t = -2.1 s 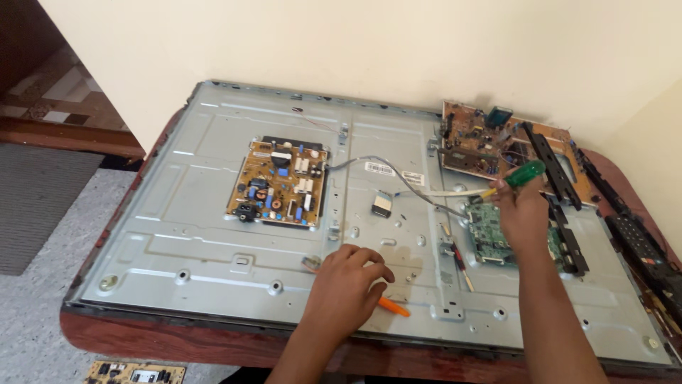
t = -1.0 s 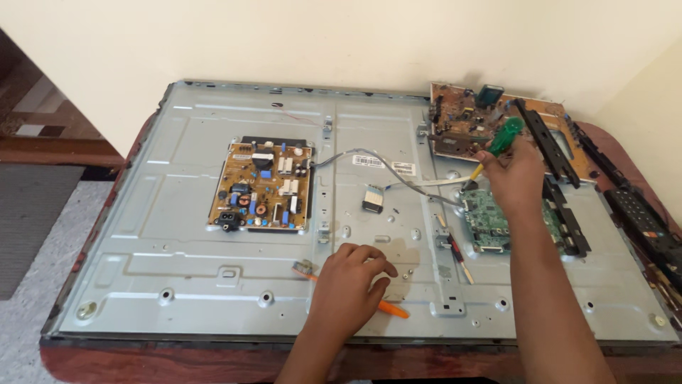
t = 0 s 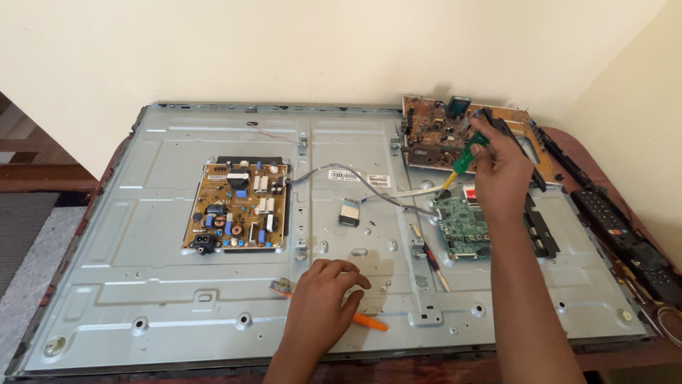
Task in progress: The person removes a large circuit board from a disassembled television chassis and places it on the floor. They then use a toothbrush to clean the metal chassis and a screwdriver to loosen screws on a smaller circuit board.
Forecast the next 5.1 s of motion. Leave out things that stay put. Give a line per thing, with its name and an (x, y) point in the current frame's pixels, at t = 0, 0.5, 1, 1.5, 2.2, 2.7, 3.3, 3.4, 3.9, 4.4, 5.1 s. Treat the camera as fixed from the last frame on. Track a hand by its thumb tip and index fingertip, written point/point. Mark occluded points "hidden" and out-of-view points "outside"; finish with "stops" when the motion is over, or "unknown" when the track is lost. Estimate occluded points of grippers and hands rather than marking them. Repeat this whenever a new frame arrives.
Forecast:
green-handled screwdriver with yellow shaft: (462, 163) (469, 165) (466, 169) (472, 168) (463, 164) (471, 169) stops
right hand: (471, 148)/(475, 123) (481, 145)/(487, 127) (472, 149)/(484, 139) (486, 151)/(494, 135) (466, 159)/(491, 140) (480, 149)/(494, 134) (486, 150)/(498, 129) (482, 151)/(494, 134) (485, 150)/(499, 128) (479, 148)/(495, 129) (481, 149)/(490, 139)

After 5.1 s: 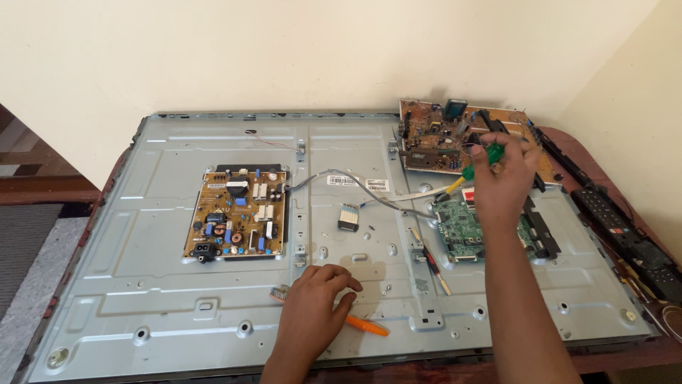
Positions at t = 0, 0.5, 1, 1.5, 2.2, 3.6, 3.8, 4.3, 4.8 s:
green-handled screwdriver with yellow shaft: (470, 171) (470, 170) (471, 169) (470, 171) (471, 173) (465, 167) (458, 171) (437, 149) (339, 176)
left hand: (351, 297)/(354, 293) (351, 297)/(355, 293) (350, 298)/(355, 294) (351, 297)/(355, 293) (353, 297)/(357, 292) (472, 171)/(463, 158) (469, 175)/(462, 164) (453, 158)/(449, 145) (351, 177)/(346, 160)
right hand: (478, 150)/(486, 140) (481, 142)/(493, 136) (489, 147)/(487, 134) (490, 143)/(489, 131) (480, 149)/(490, 137) (472, 150)/(478, 127) (468, 152)/(476, 132) (504, 158)/(495, 148) (392, 222)/(380, 214)

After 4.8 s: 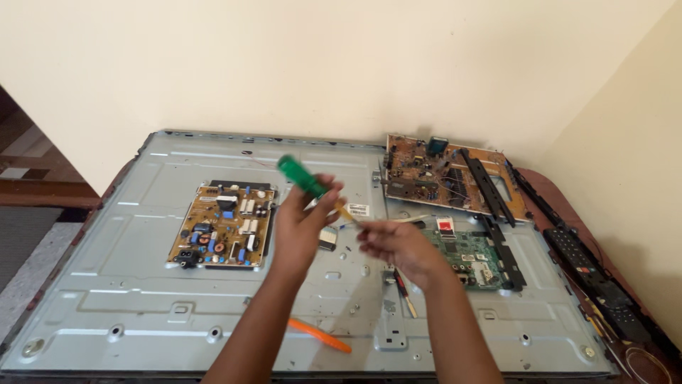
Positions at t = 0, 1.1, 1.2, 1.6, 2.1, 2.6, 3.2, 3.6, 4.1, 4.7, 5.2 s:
green-handled screwdriver with yellow shaft: (322, 192) (377, 325) (413, 358) outside outside (573, 206) (530, 208) (527, 209) (525, 207) hidden hidden
left hand: (330, 193)/(328, 177) (371, 338)/(388, 298) (409, 382)/(434, 336) outside/(583, 380) (494, 313)/(496, 287) (452, 303)/(445, 240) (443, 301)/(434, 230) (443, 305)/(433, 232) (441, 304)/(432, 232) (539, 192)/(544, 178) (555, 201)/(547, 187)
right hand: (369, 239)/(360, 231) (359, 344)/(363, 293) (390, 368)/(390, 324) outside/(651, 379) (675, 286)/outside (551, 204)/(567, 193) (517, 209)/(527, 200) (514, 212)/(523, 200) (512, 211)/(520, 201) (493, 220)/(499, 204) (514, 198)/(519, 195)

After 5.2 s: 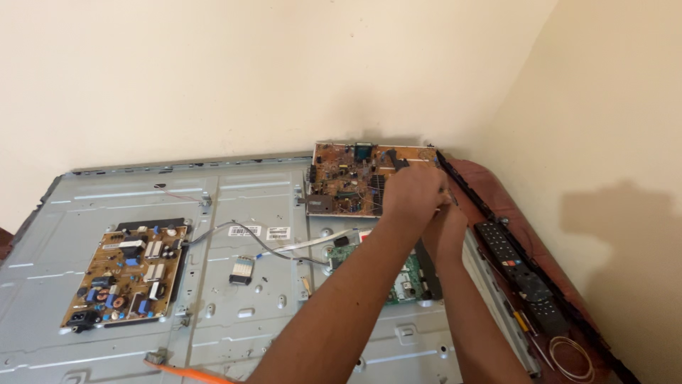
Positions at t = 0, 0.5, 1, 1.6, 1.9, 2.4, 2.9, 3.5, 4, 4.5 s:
green-handled screwdriver with yellow shaft: hidden (427, 213) (433, 208) (425, 191) (438, 192) hidden hidden (431, 197) (337, 219) (186, 357)
left hand: (448, 200)/(441, 187) (421, 210)/(449, 187) (436, 206)/(441, 188) (436, 197)/(420, 184) (446, 197)/(433, 182) (443, 200)/(437, 188) (443, 200)/(441, 174) (434, 202)/(435, 181) (335, 210)/(330, 192) (143, 346)/(141, 324)
right hand: (424, 199)/(431, 194) (417, 210)/(428, 190) (416, 211)/(428, 198) (416, 208)/(428, 200) (427, 211)/(441, 194) (428, 205)/(434, 193) (431, 206)/(434, 194) (420, 213)/(424, 192) (436, 231)/(429, 220) (435, 226)/(437, 222)

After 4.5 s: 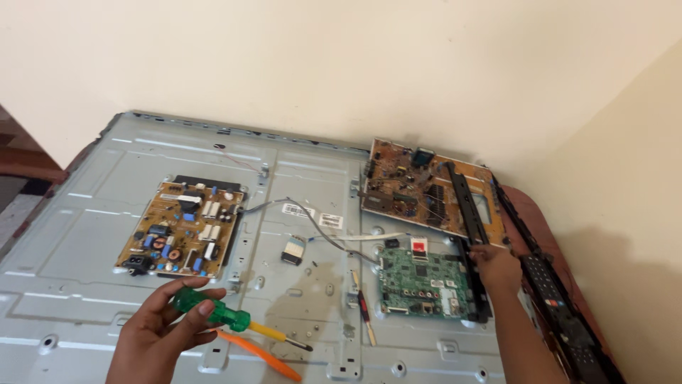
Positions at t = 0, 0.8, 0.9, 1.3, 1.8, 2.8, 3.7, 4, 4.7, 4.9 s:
green-handled screwdriver with yellow shaft: (241, 321) (180, 313) (168, 314) (242, 277) (546, 247) (514, 230) (505, 229) hidden hidden hidden
left hand: (208, 300)/(204, 278) (141, 311)/(142, 283) (130, 310)/(131, 284) (239, 286)/(242, 254) (424, 329)/(428, 278) (384, 321)/(412, 287) (411, 312)/(415, 280) (529, 227)/(540, 208) (503, 213)/(489, 209) (515, 228)/(522, 216)
right hand: (476, 253)/(478, 249) (303, 320)/(303, 313) (303, 318)/(303, 314) (329, 300)/(321, 273) (534, 241)/(541, 237) (503, 225)/(508, 221) (487, 227)/(506, 223) (477, 228)/(483, 208) (481, 228)/(493, 221) (516, 219)/(504, 209)

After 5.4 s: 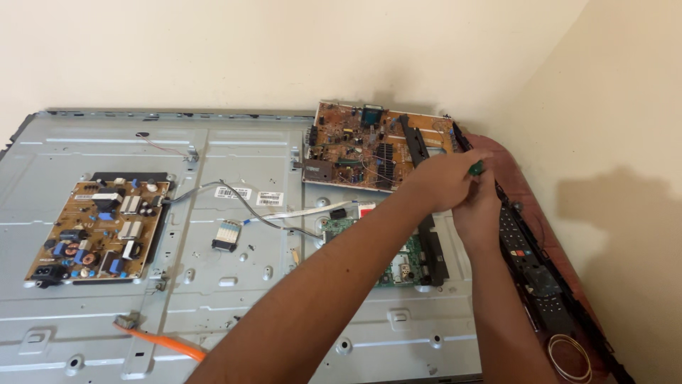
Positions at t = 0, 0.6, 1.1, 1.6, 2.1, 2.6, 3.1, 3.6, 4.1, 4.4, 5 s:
green-handled screwdriver with yellow shaft: (472, 173) (474, 174) (471, 172) (465, 175) (443, 167) (368, 198) (152, 268) (93, 285) (47, 332) (241, 282) (455, 166)
left hand: (480, 182)/(491, 155) (477, 187)/(469, 164) (475, 181)/(467, 158) (465, 180)/(469, 161) (458, 172)/(449, 154) (374, 192)/(366, 171) (126, 270)/(117, 241) (60, 290)/(47, 257) (24, 339)/(13, 296) (217, 311)/(211, 267) (317, 361)/(336, 343)
right hand: (455, 185)/(475, 162) (451, 191)/(458, 187) (452, 184)/(464, 181) (448, 189)/(451, 173) (433, 219)/(439, 207) (436, 213)/(432, 209) (439, 210)/(438, 207) (404, 220)/(408, 218) (250, 307)/(244, 304) (255, 306)/(242, 284) (424, 173)/(439, 165)

